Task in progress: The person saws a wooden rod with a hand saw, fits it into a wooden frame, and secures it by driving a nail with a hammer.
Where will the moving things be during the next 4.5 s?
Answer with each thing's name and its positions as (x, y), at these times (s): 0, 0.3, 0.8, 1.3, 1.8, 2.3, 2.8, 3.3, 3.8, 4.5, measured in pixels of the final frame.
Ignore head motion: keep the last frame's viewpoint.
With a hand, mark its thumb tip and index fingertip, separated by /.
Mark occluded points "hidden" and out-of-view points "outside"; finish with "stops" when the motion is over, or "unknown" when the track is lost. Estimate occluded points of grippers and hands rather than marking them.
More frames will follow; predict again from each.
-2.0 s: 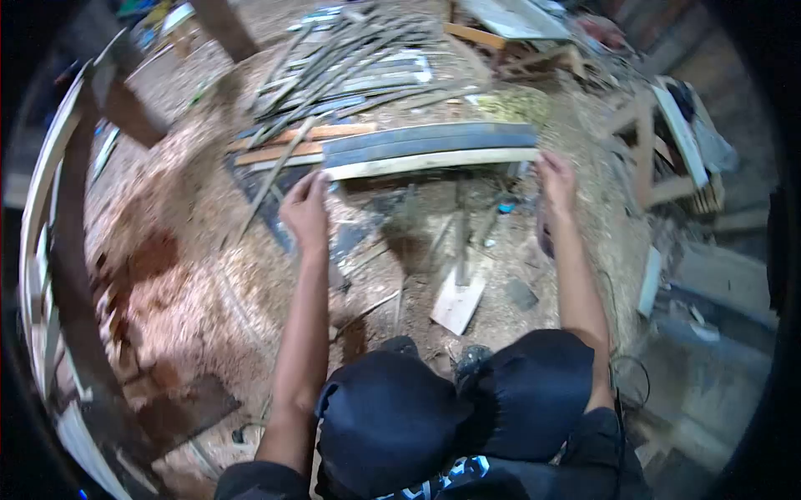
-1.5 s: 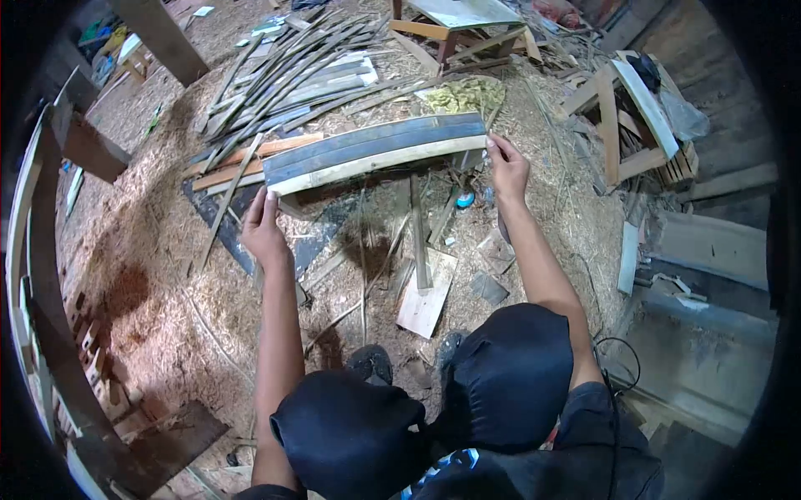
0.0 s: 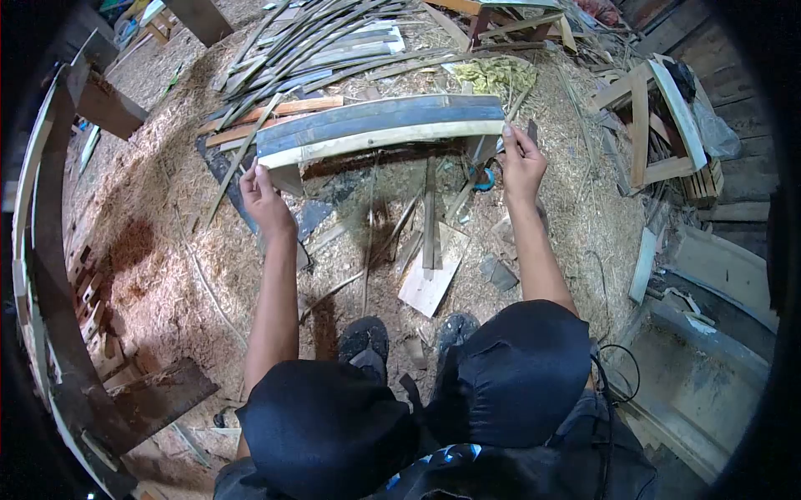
wooden frame with blue and pale slats: (379, 130) (348, 105) (314, 139) (357, 138) (359, 145) stops
hand saw: (533, 135) (533, 135) (533, 135) (533, 135) (533, 135) (533, 135) (545, 165) (540, 176) stops
left hand: (256, 168)/(259, 163) (211, 163)/(215, 156) (205, 204)/(211, 200) (238, 186)/(244, 182) (244, 192)/(236, 187) (395, 223)/(393, 201) (505, 199)/(513, 180) (502, 199)/(506, 162) (505, 194)/(507, 164) (511, 181)/(510, 167)
right hand: (506, 130)/(507, 125) (495, 98)/(493, 94) (431, 107)/(435, 104) (482, 131)/(483, 127) (488, 140)/(486, 135) (495, 187)/(499, 181) (540, 200)/(542, 187) (510, 181)/(508, 172) (508, 185)/(508, 181) (519, 175)/(516, 175)

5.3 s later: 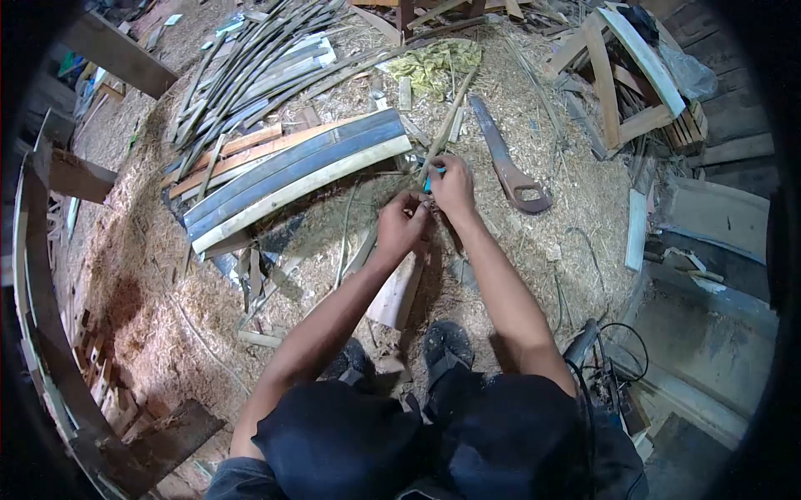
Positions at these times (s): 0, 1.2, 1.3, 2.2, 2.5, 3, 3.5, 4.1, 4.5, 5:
wooden frame with blue and pale slats: (295, 176) (295, 176) (295, 176) (295, 176) (295, 176) (295, 176) (295, 176) (294, 175) (278, 162) (263, 169)
hammer with wooden handle: hidden (457, 203) (464, 202) (447, 162) (440, 181) (434, 189) (437, 182) (443, 147) (394, 94) (376, 119)
left hand: (424, 205)/(422, 200) (427, 224)/(424, 214) (424, 208)/(423, 192) (403, 146)/(401, 136) (404, 146)/(400, 135) (399, 150)/(399, 138) (401, 152)/(401, 138) (400, 147)/(400, 133) (382, 122)/(376, 110) (363, 149)/(362, 139)
right hand: (432, 167)/(435, 160) (444, 222)/(440, 227) (451, 225)/(450, 227) (434, 213)/(440, 199) (439, 243)/(448, 219) (438, 252)/(451, 221) (441, 254)/(454, 217) (424, 204)/(444, 183) (401, 153)/(411, 128) (370, 174)/(389, 156)

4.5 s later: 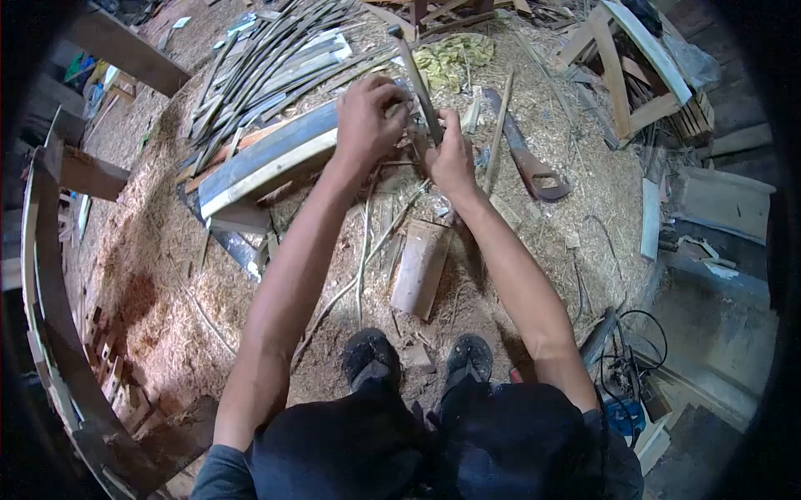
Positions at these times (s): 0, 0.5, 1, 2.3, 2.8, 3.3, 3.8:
wooden frame with blue and pale slats: (300, 150) (282, 159) (287, 164) (282, 161) (273, 141) (272, 155) (267, 152)
hammer with wooden handle: (417, 81) (400, 105) (408, 104) (450, 196) (441, 158) (435, 132) (401, 121)
pale wooden block: (421, 269) (421, 269) (421, 269) (410, 250) (410, 219) (399, 223) (399, 223)
left hand: (407, 106)/(402, 95) (390, 132)/(388, 123) (398, 135)/(396, 122) (388, 125)/(387, 109) (373, 94)/(364, 82) (364, 117)/(357, 110) (365, 123)/(360, 114)
right hand: (425, 138)/(435, 113) (396, 159)/(414, 141) (398, 162)/(424, 142) (429, 239)/(433, 217) (422, 188)/(423, 186) (440, 188)/(441, 172) (452, 175)/(442, 126)

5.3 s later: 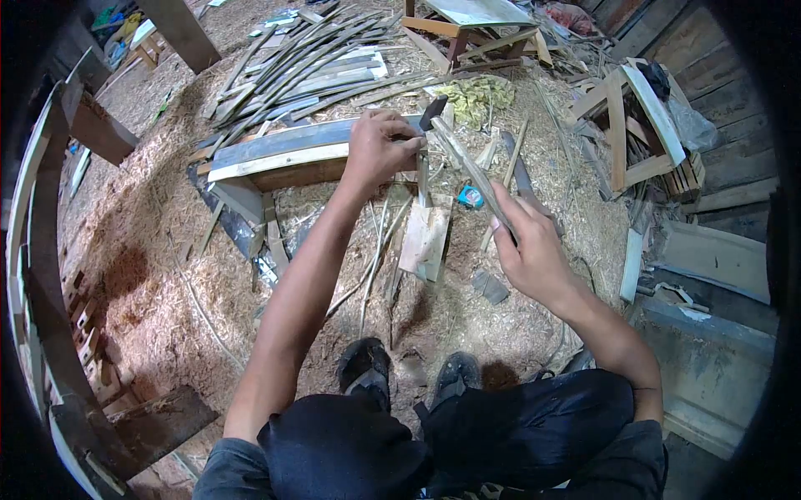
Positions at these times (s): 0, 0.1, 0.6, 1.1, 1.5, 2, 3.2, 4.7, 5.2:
hammer with wooden handle: (468, 165) (469, 155) (465, 163) (468, 152) (465, 156) (467, 142) (474, 146) (471, 147) (475, 142)
left hand: (420, 144)/(414, 136) (420, 143)/(413, 136) (420, 143)/(413, 135) (420, 143)/(414, 135) (415, 142)/(412, 136) (418, 142)/(415, 136) (418, 141)/(414, 133) (413, 151)/(411, 134) (401, 149)/(409, 114)

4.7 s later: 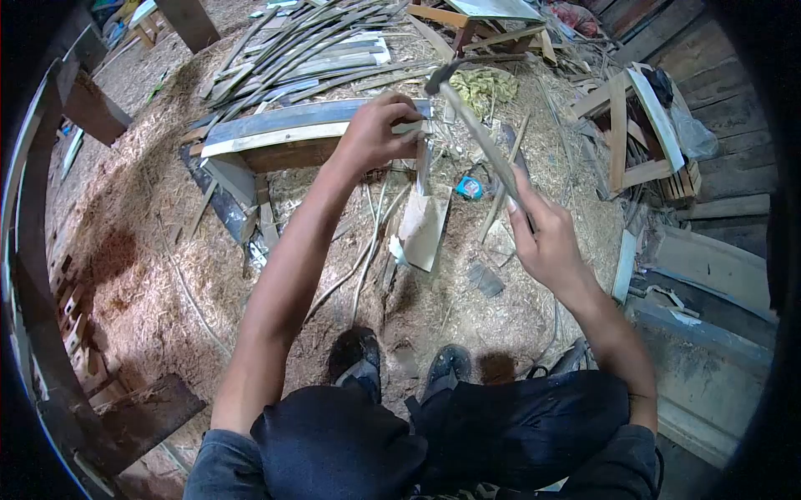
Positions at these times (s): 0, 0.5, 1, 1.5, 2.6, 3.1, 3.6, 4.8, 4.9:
hammer with wooden handle: (481, 135) (485, 130) (475, 144) (467, 144) (491, 127) (486, 130) (493, 121) (460, 104) (455, 109)
left hand: (418, 136)/(416, 119) (405, 134)/(416, 99) (397, 120)/(403, 90) (398, 121)/(403, 92) (396, 123)/(401, 93) (396, 124)/(401, 93) (399, 123)/(399, 93) (308, 118)/(267, 89) (250, 137)/(203, 131)
right hand: (517, 213)/(516, 169) (515, 204)/(516, 163) (517, 200)/(510, 158) (507, 206)/(504, 163) (510, 207)/(512, 165) (506, 209)/(509, 169) (520, 194)/(522, 154) (449, 161)/(451, 168) (436, 156)/(437, 160)

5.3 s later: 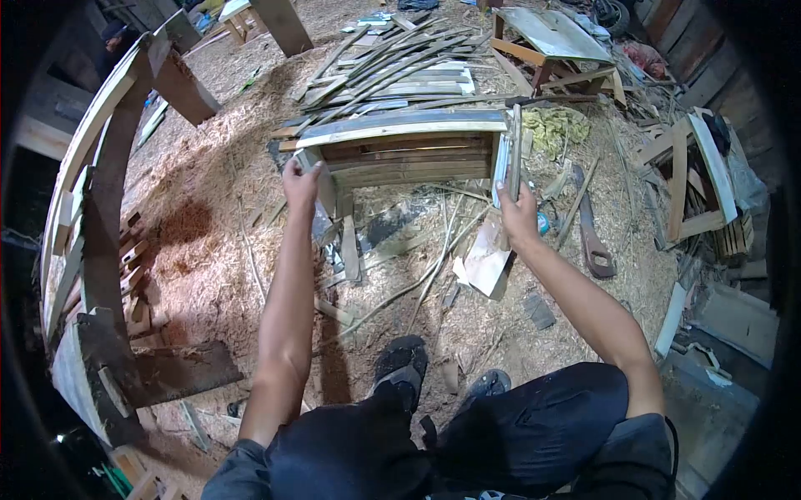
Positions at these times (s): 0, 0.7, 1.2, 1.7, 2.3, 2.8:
wooden frame with blue and pale slats: (403, 147) (462, 167) stops
hammer with wooden handle: (516, 152) (571, 186) (571, 220) (557, 252) hidden hidden
left hand: (321, 167)/(305, 159) (371, 180)/(357, 170) (433, 220)/(428, 217) (512, 252)/(510, 246) (485, 103)/(484, 96) (393, 41)/(390, 41)
right hand: (498, 183)/(499, 182) (551, 208)/(548, 206) (550, 245)/(546, 249) (545, 276)/(559, 266) (539, 119)/(541, 116) outside

